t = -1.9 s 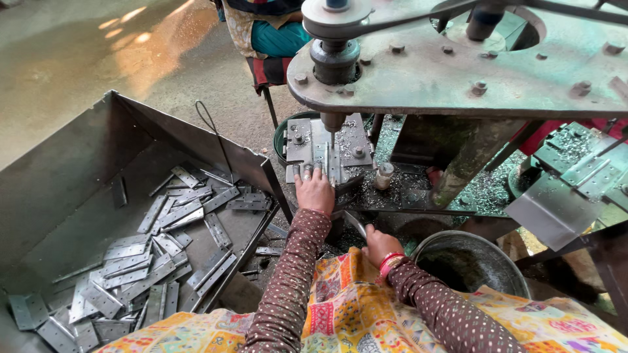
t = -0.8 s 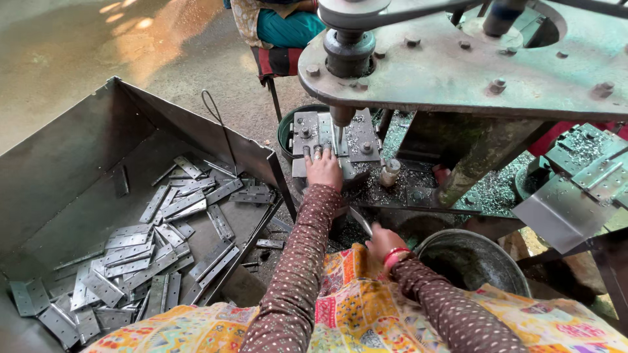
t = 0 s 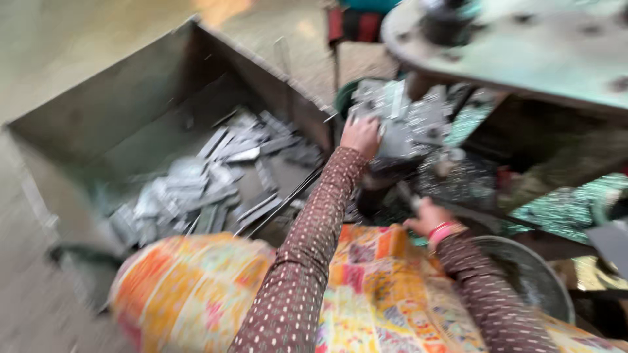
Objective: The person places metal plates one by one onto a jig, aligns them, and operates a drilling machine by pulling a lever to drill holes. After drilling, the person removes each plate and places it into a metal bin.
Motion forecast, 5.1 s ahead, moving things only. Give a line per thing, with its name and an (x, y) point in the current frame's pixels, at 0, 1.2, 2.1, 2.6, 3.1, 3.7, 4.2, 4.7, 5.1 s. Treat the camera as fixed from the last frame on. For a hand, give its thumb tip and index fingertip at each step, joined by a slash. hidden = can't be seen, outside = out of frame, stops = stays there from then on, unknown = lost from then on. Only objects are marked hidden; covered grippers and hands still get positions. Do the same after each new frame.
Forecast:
metal drill lever handle: (408, 196) (406, 176) (405, 187) (402, 193) (404, 188) (401, 189) (400, 189) (404, 192) (413, 187)
steel hinge plate: (257, 206) (353, 114) (388, 125) (386, 132) (391, 114) (392, 111) (390, 108) (392, 102) (397, 150)
left hand: (379, 128)/(379, 120) (360, 131)/(355, 113) (393, 141)/(383, 125) (378, 156)/(379, 143) (379, 148)/(377, 139) (381, 146)/(381, 139) (379, 139)/(380, 129) (380, 129)/(379, 127) (380, 162)/(381, 154)
right hand: (405, 222)/(424, 205) (408, 185)/(421, 177) (406, 206)/(420, 198) (403, 210)/(416, 205) (404, 209)/(418, 204) (402, 205)/(415, 200) (400, 204)/(414, 200) (405, 201)/(418, 195) (421, 166)/(432, 158)

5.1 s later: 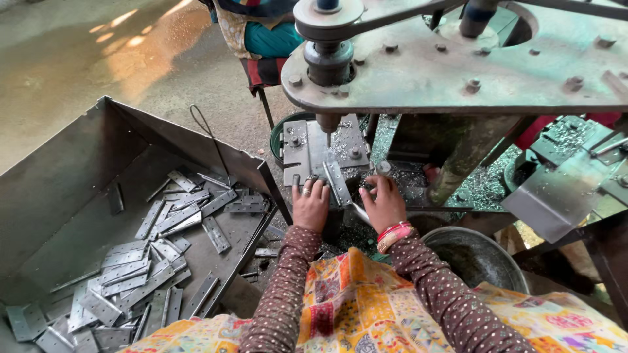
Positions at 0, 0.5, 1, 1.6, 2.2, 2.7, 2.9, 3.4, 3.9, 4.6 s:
metal drill lever handle: (360, 213) (357, 215) (358, 214) (357, 219) (356, 216) (354, 216) (358, 227) (357, 209) (353, 207) (350, 206)
steel hinge plate: (337, 182) (317, 168) (328, 168) (327, 168) (325, 151) (322, 144) (321, 135) stops
left hand: (326, 195)/(325, 188) (317, 185)/(316, 168) (333, 185)/(325, 178) (327, 192)/(324, 183) (327, 177)/(325, 169) (321, 174)/(320, 161) (328, 160)/(322, 157) (235, 222)/(216, 220) (225, 239)/(215, 236) (215, 228)/(207, 230)
right hand: (362, 192)/(370, 183) (363, 193)/(370, 185) (360, 199)/(370, 190) (358, 239)/(371, 225) (358, 236)/(370, 225) (357, 236)/(369, 225) (365, 244)/(374, 238) (366, 204)/(374, 193) (364, 205)/(371, 193) (359, 203)/(367, 193)

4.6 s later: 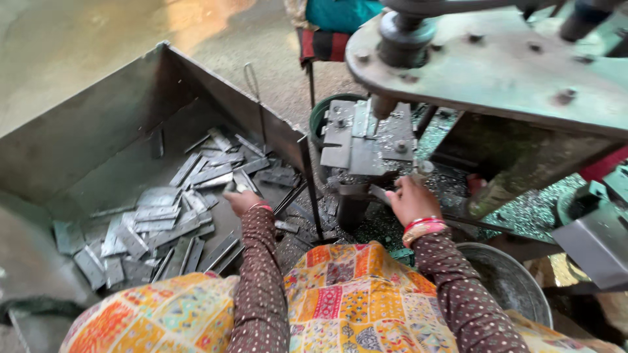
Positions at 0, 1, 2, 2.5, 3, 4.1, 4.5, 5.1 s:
metal drill lever handle: (380, 194) (383, 196) (381, 209) (381, 212) (383, 213) (386, 202) (388, 203) (384, 213)
steel hinge plate: (244, 183) (368, 148) (363, 142) (364, 131) (363, 117) (354, 156) (365, 156) (365, 154)
left hand: (241, 191)/(233, 191) (360, 166)/(357, 152) (358, 169)/(355, 162) (359, 156)/(359, 144) (357, 144)/(357, 133) (352, 169)/(341, 149) (365, 171)/(360, 161) (360, 181)/(360, 170)
right hand: (389, 192)/(400, 184) (384, 210)/(397, 198) (383, 229)/(397, 218) (380, 233)/(396, 219) (381, 231)/(397, 221) (396, 186)/(407, 178) (394, 190)/(406, 181) (382, 232)/(398, 221)

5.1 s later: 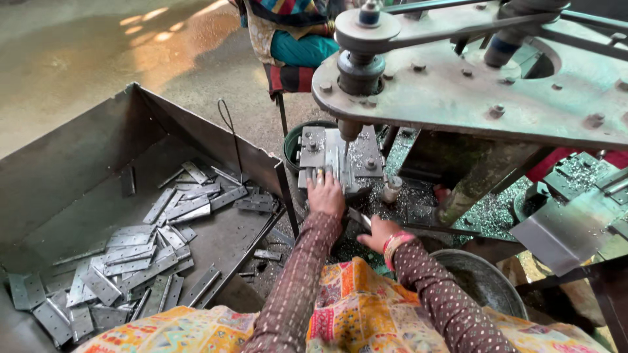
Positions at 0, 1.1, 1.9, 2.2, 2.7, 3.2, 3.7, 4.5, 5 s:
metal drill lever handle: (361, 219) (362, 214) (373, 211) (374, 212) (374, 212) (372, 207) (373, 208) (368, 207) (360, 207)
steel hinge plate: (337, 163) (336, 138) (338, 132) stops
steel hinge plate: hidden hidden hidden hidden (224, 216) (226, 212) (233, 216) (233, 228) (312, 160)
left hand: (335, 189)/(333, 179) (334, 169)/(334, 166) (206, 198)/(187, 195) (197, 241)/(163, 245) (222, 236)/(209, 217) (231, 222)/(211, 208) (241, 217)/(225, 213) (229, 215)/(218, 217) (298, 167)/(291, 151)
right hand: (361, 238)/(375, 225) (360, 234)/(375, 223) (377, 223)/(388, 211) (377, 223)/(389, 213) (377, 222)/(388, 212) (377, 217)/(388, 206) (376, 217)/(388, 208) (371, 216)/(382, 208) (363, 217)/(375, 211)

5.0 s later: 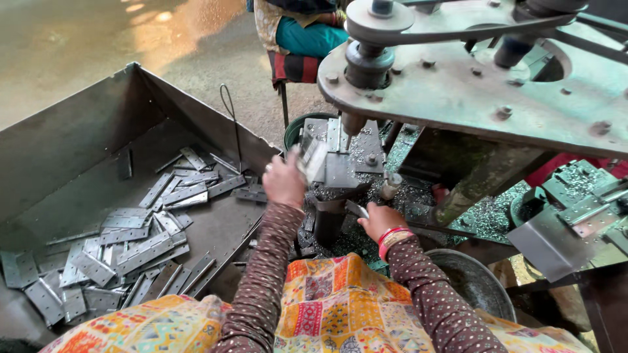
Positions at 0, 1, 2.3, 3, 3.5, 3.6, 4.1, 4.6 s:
metal drill lever handle: (357, 210) (361, 223) (360, 221) (366, 215) (366, 212) (363, 214) (360, 210) (359, 220)
steel hinge plate: (313, 160) (340, 163) (337, 139) (346, 176) (333, 162) (332, 164) (339, 163) (337, 157)
left hand: (299, 166)/(293, 150) (339, 187)/(333, 184) (334, 168)/(334, 167) (331, 192)/(334, 183) (332, 171)/(334, 159) (333, 177)/(324, 159) (339, 180)/(335, 173) (333, 187)/(332, 175)
right hand: (360, 220)/(372, 215) (364, 249)/(377, 235) (359, 242)/(373, 231) (373, 195)/(383, 186) (371, 192)/(381, 185) (370, 193)/(380, 186) (362, 205)/(375, 198) (358, 235)/(371, 226)

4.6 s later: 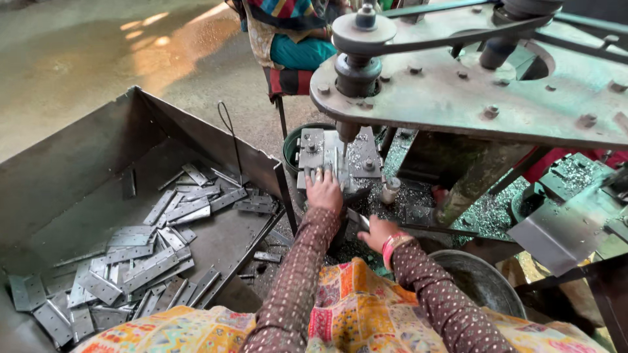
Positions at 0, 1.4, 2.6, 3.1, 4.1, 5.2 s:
steel hinge plate: (335, 158) (332, 134) (334, 126) (331, 142) stops
steel hinge plate: hidden hidden hidden hidden (236, 214) (340, 177)
left hand: (333, 188)/(331, 176) (331, 163)/(331, 163) (335, 158)/(333, 147) (180, 213)/(169, 216) (229, 197)/(228, 197) (344, 194)/(336, 180)
right hand: (360, 235)/(373, 225) (363, 234)/(374, 224) (368, 236)/(378, 233) (371, 220)/(381, 208) (366, 223)/(376, 213) (362, 225)/(374, 215)

